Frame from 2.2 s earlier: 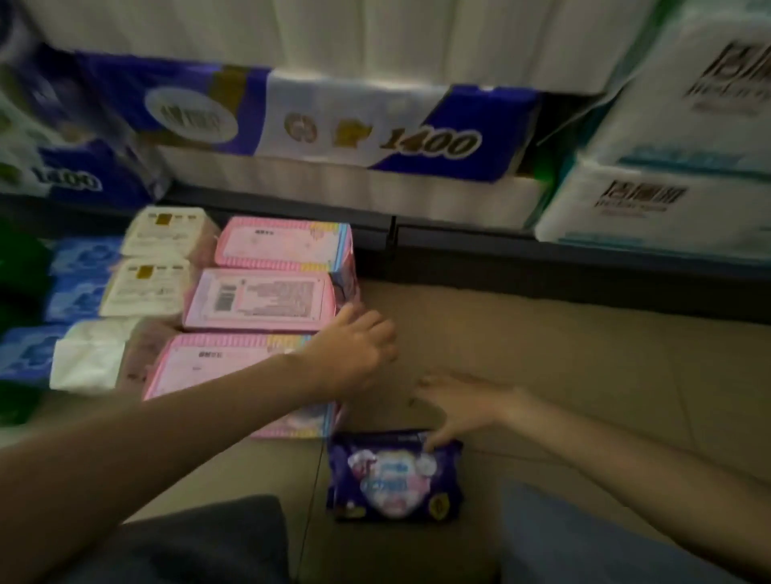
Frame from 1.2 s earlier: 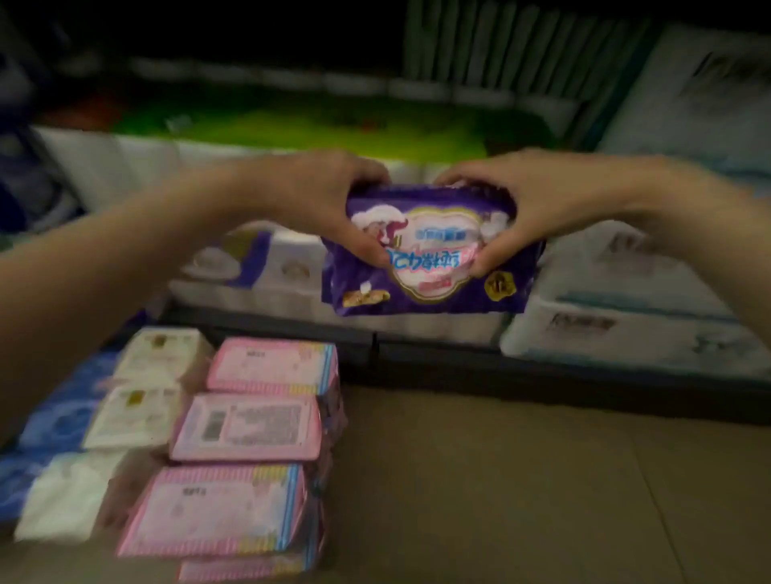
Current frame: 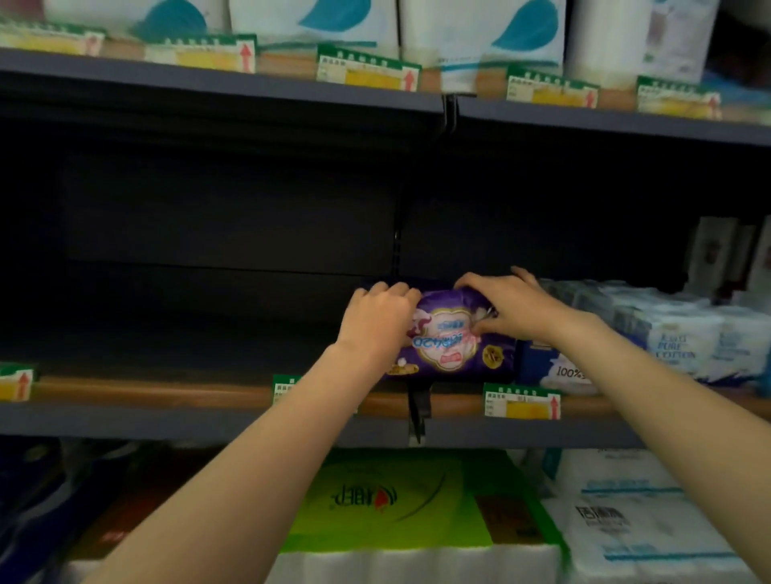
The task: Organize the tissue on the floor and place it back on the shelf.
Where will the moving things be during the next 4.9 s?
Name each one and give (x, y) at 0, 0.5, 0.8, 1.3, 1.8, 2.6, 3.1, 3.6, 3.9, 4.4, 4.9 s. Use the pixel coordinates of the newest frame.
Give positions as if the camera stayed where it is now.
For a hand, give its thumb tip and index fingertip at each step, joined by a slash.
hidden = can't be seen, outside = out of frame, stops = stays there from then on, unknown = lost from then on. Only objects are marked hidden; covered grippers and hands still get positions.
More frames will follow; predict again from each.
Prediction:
purple sanitary pad pack: (448, 334) (449, 355) (446, 356) (434, 345) (466, 357) stops
pink handbag-print pack: outside outside outside outside outside outside outside outside (323, 309) (305, 327) (308, 310)
pink handbag-print pack: outside outside outside outside outside outside outside outside outside (116, 433) (269, 329)
left hand: (412, 333)/(420, 284) (410, 349)/(436, 302) (399, 348)/(433, 306) (381, 374)/(400, 325) outside outside outside outside outside/(36, 509) outside/(20, 331) (222, 294)/(226, 251)
right hand: (469, 330)/(454, 285) (480, 365)/(471, 319) (484, 356)/(470, 318) (452, 354)/(466, 326) outside outside outside outside/(287, 554) (326, 269)/(343, 222) (344, 312)/(326, 308) (315, 332)/(333, 267)

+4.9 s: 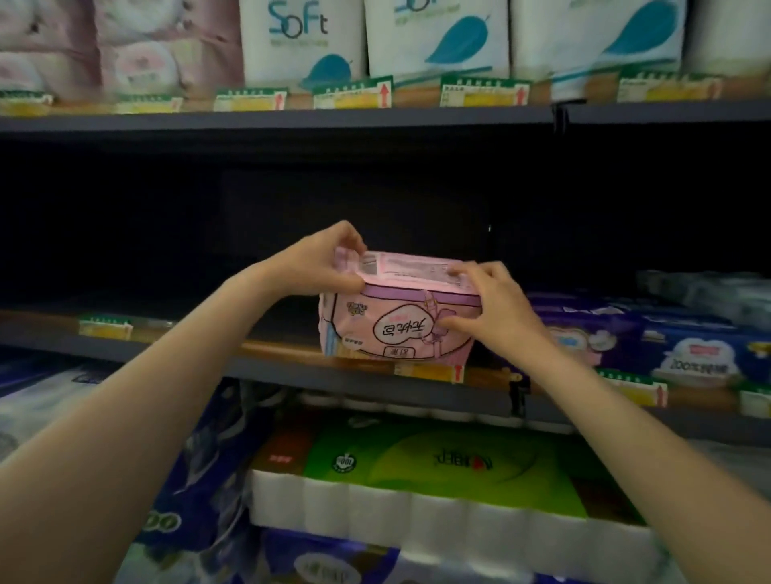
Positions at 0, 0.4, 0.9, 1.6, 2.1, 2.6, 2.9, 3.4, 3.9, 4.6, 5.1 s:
purple sanitary pad pack: (578, 341) (578, 341) (578, 341) (578, 341) (554, 339) stops
pink handbag-print pack: (416, 296) (417, 284) (419, 271) (419, 271) (419, 271) (419, 271) hidden hidden hidden hidden hidden
pink handbag-print pack: (400, 308) (402, 305) (380, 306) (388, 309) (410, 306) (413, 308) (416, 328) stops
pink handbag-print pack: hidden hidden hidden hidden hidden hidden hidden outside outside outside (430, 410)
pink handbag-print pack: outside outside outside outside outside outside outside outside outside outside (355, 512)
left hand: (365, 281)/(368, 248) (381, 307)/(396, 252) (398, 317)/(391, 256) (394, 316)/(407, 273) (417, 307)/(433, 269) (438, 312)/(447, 272) (388, 423)/(397, 401) outside outside outside (288, 488)/(333, 428)
right hand: (434, 312)/(447, 259) (431, 295)/(439, 261) (482, 300)/(464, 277) (506, 298)/(511, 291) (486, 351)/(499, 306) (478, 349)/(495, 310) (448, 359)/(466, 317) outside outside outside (425, 415)/(412, 380)

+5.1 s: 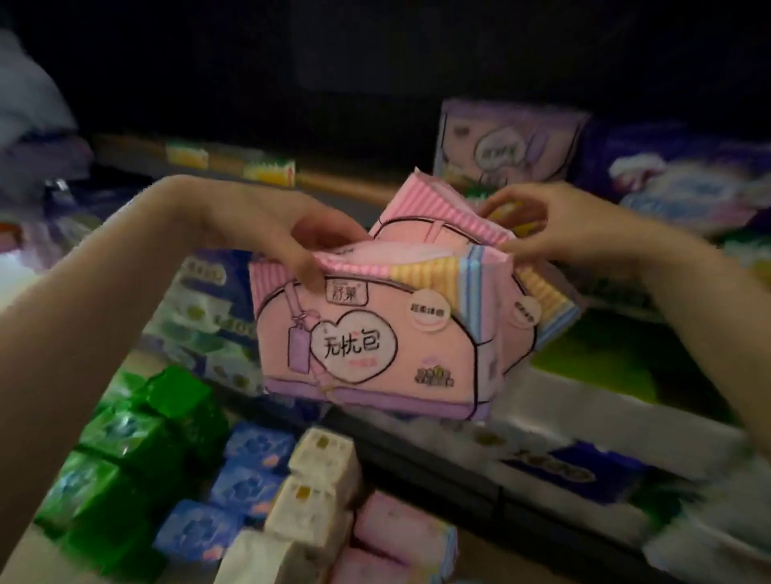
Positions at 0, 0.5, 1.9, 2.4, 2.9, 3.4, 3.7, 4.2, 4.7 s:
pink handbag-print pack: (488, 259) (499, 138) (512, 73) (502, 66) hidden hidden hidden hidden (502, 2)
pink handbag-print pack: (379, 331) (314, 157) (497, 177) (495, 183) (497, 191) stops
pink handbag-print pack: (406, 531) (406, 531) (406, 531) (406, 531) (406, 531) (405, 531) (412, 544) (483, 535) (475, 141)
pink handbag-print pack: (379, 570) (379, 570) (379, 570) (379, 570) (379, 570) (379, 570) outside (388, 571) (335, 265)
left hand: (319, 304)/(377, 267) (263, 125)/(330, 105) (462, 123)/(485, 98) (447, 150)/(467, 122) (350, 453)/(366, 429) (371, 566)/(385, 534) outside/(379, 561) (378, 576)/(405, 528) (285, 258)/(336, 216)
right hand: (482, 268)/(472, 226) (480, 138)/(476, 96) (507, 99)/(504, 21) (534, 104)/(516, 31) (397, 454)/(391, 412) (406, 551)/(403, 521) (426, 568)/(420, 531) (466, 525)/(457, 482) (520, 148)/(519, 78)

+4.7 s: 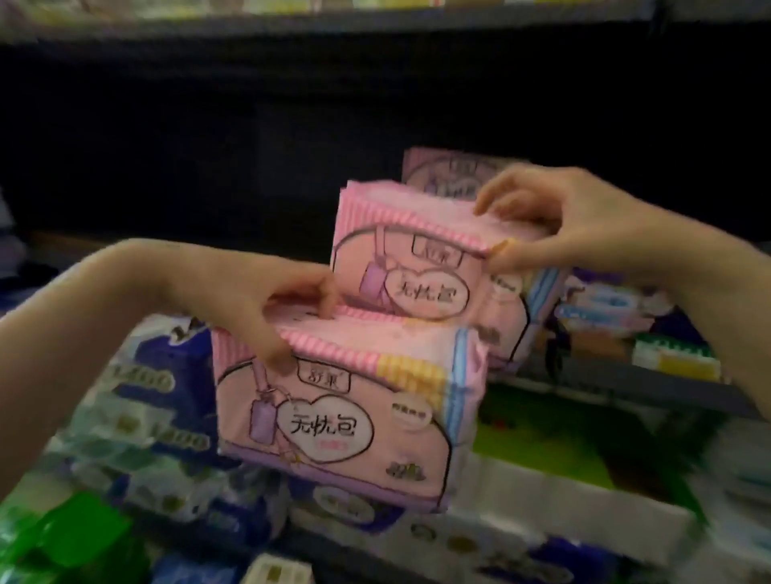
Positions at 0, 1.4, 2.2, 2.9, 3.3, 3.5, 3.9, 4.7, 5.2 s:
pink handbag-print pack: (446, 271) (450, 180) (496, 194) hidden hidden hidden hidden hidden hidden
pink handbag-print pack: (347, 407) (326, 208) (393, 163) (449, 193) (457, 194) (451, 194) (457, 199) hidden hidden
left hand: (276, 381)/(322, 332) (300, 230)/(310, 169) (370, 182)/(374, 123) (413, 219)/(417, 152) (421, 222)/(425, 153) (421, 215)/(424, 152) (419, 236)/(425, 167) (263, 547)/(280, 520) outside
right hand: (480, 274)/(475, 223) (459, 173)/(469, 133) (514, 144)/(511, 113) (488, 213)/(514, 152) (499, 216)/(517, 155) (489, 228)/(508, 154) (471, 227)/(459, 151) (347, 445)/(346, 404) outside

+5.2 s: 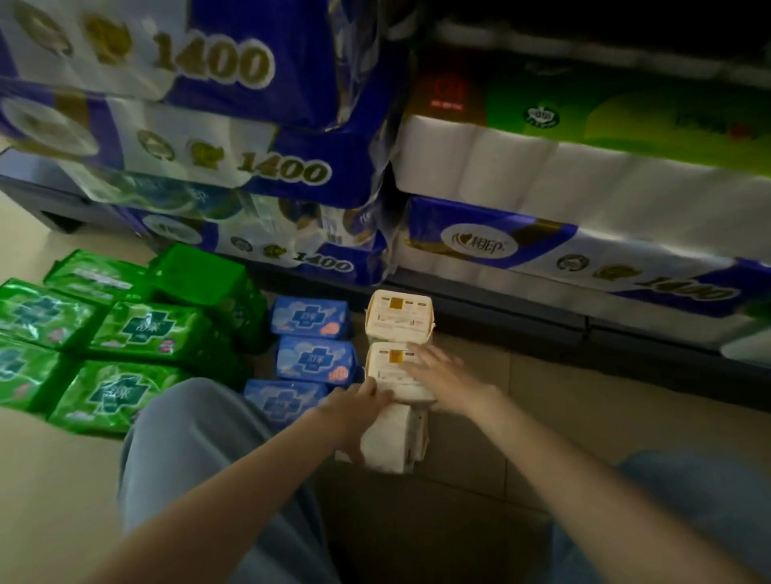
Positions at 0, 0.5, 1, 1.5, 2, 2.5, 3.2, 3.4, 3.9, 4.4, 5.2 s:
cream tissue pack: (383, 436) (365, 422) (388, 180) hidden hidden hidden hidden hidden outside outside hidden
cream tissue pack: (399, 371) (407, 358) (502, 227) outside hidden outside outside outside hidden hidden hidden
left hand: (363, 449)/(392, 383) (370, 409)/(390, 365) (363, 153)/(392, 128) unknown
right hand: (424, 394)/(397, 354) (412, 380)/(403, 346) (480, 200)/(485, 169) outside unknown

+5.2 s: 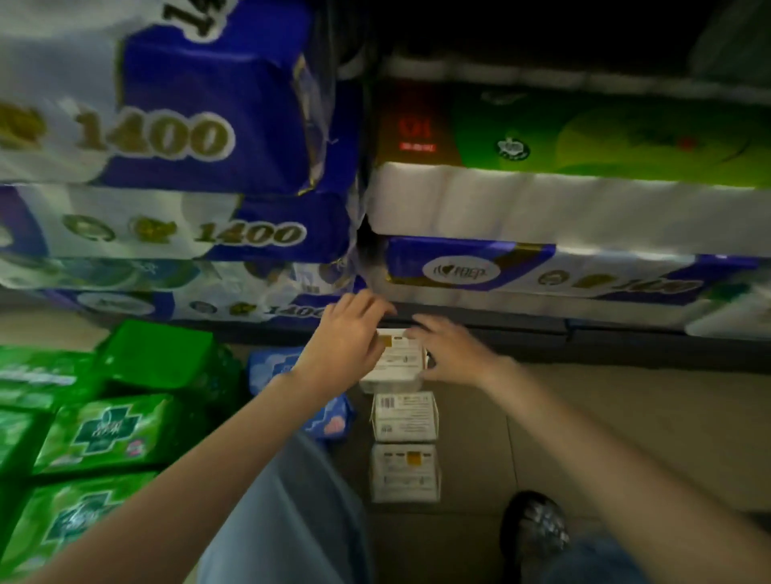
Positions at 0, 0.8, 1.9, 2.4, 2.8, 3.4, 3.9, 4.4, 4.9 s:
cream tissue pack: (395, 360) (439, 361) (515, 355) hidden outside outside outside outside hidden
cream tissue pack: (405, 417) (405, 417) (435, 391) (560, 83) hidden hidden outside outside hidden
left hand: (371, 342)/(385, 320) (416, 391)/(408, 327) (430, 384)/(430, 351) (487, 38)/outside unknown
right hand: (412, 374)/(402, 326) (451, 359)/(453, 333) (510, 359)/(515, 327) unknown

